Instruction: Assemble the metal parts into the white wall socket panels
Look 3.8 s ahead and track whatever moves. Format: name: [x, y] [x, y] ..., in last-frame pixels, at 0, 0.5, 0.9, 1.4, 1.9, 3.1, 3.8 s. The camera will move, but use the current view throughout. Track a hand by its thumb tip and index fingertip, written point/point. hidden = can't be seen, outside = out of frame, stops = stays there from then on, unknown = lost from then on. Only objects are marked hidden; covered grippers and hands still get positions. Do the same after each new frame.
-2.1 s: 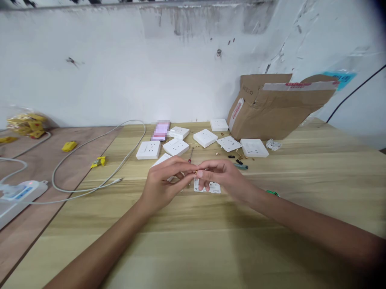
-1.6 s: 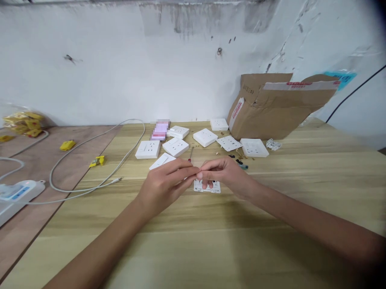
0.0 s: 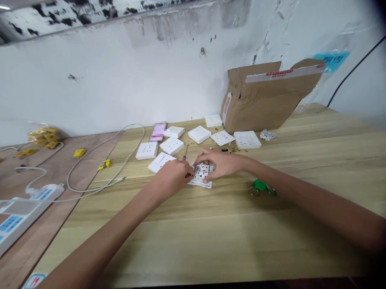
left hand: [190, 176]/[192, 181] [188, 173]/[189, 180] [188, 173]/[188, 180] [189, 176]/[189, 178] [194, 181]/[199, 174] [190, 180]/[196, 173] [172, 173]/[183, 159]

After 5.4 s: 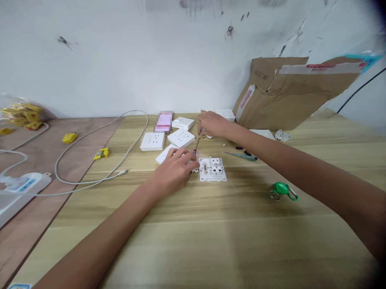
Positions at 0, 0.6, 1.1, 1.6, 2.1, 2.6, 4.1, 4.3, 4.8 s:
purple-handled screwdriver: [195, 150] [195, 150] [195, 150] [195, 150] [187, 153] [182, 133] [205, 152] [207, 154] [209, 155]
tiny screw: hidden hidden [214, 145] [211, 156] [204, 157] [205, 155] [204, 168] stops
left hand: [188, 166]/[197, 168] [188, 166]/[197, 167] [189, 167]/[197, 166] [197, 157]/[195, 153] [188, 153]/[191, 150] [180, 129]/[179, 129] [207, 153]/[210, 133] [207, 154]/[211, 138] [207, 157]/[213, 143]
right hand: [201, 133]/[200, 135] [221, 140]/[216, 142] [216, 146]/[214, 146] [214, 161]/[215, 158] [207, 159]/[204, 158] [207, 158]/[203, 156] [203, 170]/[203, 170] stops

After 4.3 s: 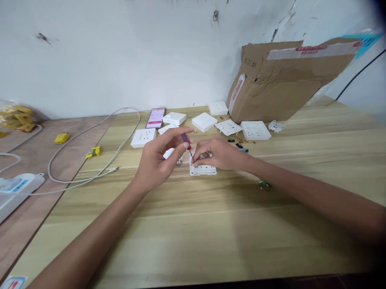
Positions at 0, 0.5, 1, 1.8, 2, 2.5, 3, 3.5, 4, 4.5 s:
purple-handled screwdriver: [189, 146] [191, 148] [191, 149] [191, 150] [192, 151] [192, 151] [194, 150] [196, 150] [197, 152] [198, 153]
left hand: [190, 147]/[194, 131] [192, 150]/[198, 135] [191, 151]/[197, 137] [194, 152]/[199, 138] [195, 152]/[200, 140] [197, 151]/[204, 139] [202, 146]/[207, 139] [204, 141]/[212, 135] [203, 144]/[212, 141] [207, 147]/[213, 144]
right hand: [192, 166]/[192, 166] [194, 164]/[192, 166] [194, 165]/[193, 166] [197, 161]/[194, 163] [197, 160]/[194, 164] [196, 161]/[194, 163] [197, 161]/[195, 163] [196, 160]/[192, 155] [196, 160]/[191, 157] [196, 159]/[189, 154]

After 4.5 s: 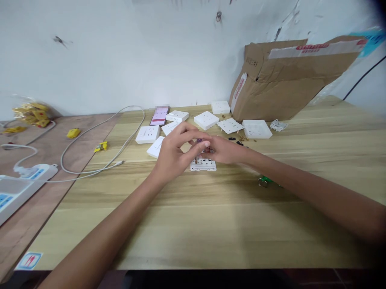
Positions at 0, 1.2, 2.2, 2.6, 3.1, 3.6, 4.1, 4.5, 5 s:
left hand: [207, 142]/[212, 139] [202, 139]/[209, 132] [203, 140]/[207, 132] [202, 140]/[208, 134] [205, 140]/[209, 136] [207, 142]/[210, 138] [208, 143]/[204, 137] stops

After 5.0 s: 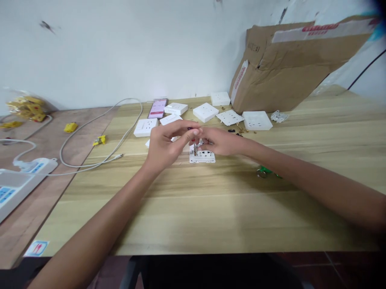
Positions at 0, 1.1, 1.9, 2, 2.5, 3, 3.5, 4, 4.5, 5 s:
purple-handled screwdriver: [194, 140] [182, 134] [187, 133] stops
small white plastic terminal cover: hidden [181, 148] [186, 147] [189, 148] [190, 135] [191, 132] [192, 139] [192, 142] [194, 148] [194, 148]
left hand: [202, 130]/[200, 128] [180, 137]/[190, 136] [182, 145]/[190, 148] [185, 144]/[194, 149] [186, 135]/[198, 131] [196, 142]/[197, 126] [196, 143]/[197, 132] [195, 148]/[195, 138] [196, 154]/[198, 145] [195, 154]/[198, 145]
right hand: [197, 148]/[192, 146] [204, 127]/[200, 129] [198, 133]/[195, 132] [197, 137]/[193, 135] [191, 139]/[188, 128] [192, 140]/[188, 128] [189, 141]/[187, 135] [193, 128]/[193, 130] [198, 141]/[195, 140] [197, 141]/[194, 141]

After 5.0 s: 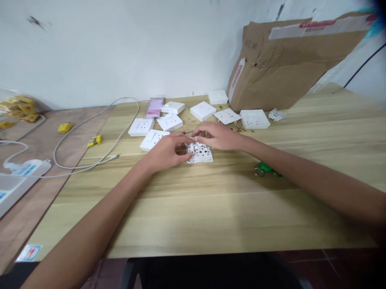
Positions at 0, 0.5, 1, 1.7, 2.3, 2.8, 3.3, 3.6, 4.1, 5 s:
right hand: [195, 140]/[192, 140] [191, 142]/[190, 140] [194, 142]/[190, 141] [192, 152]/[190, 145] [188, 153]/[190, 146] [188, 154]/[191, 146] [189, 155]/[191, 145] [190, 154]/[192, 146] stops

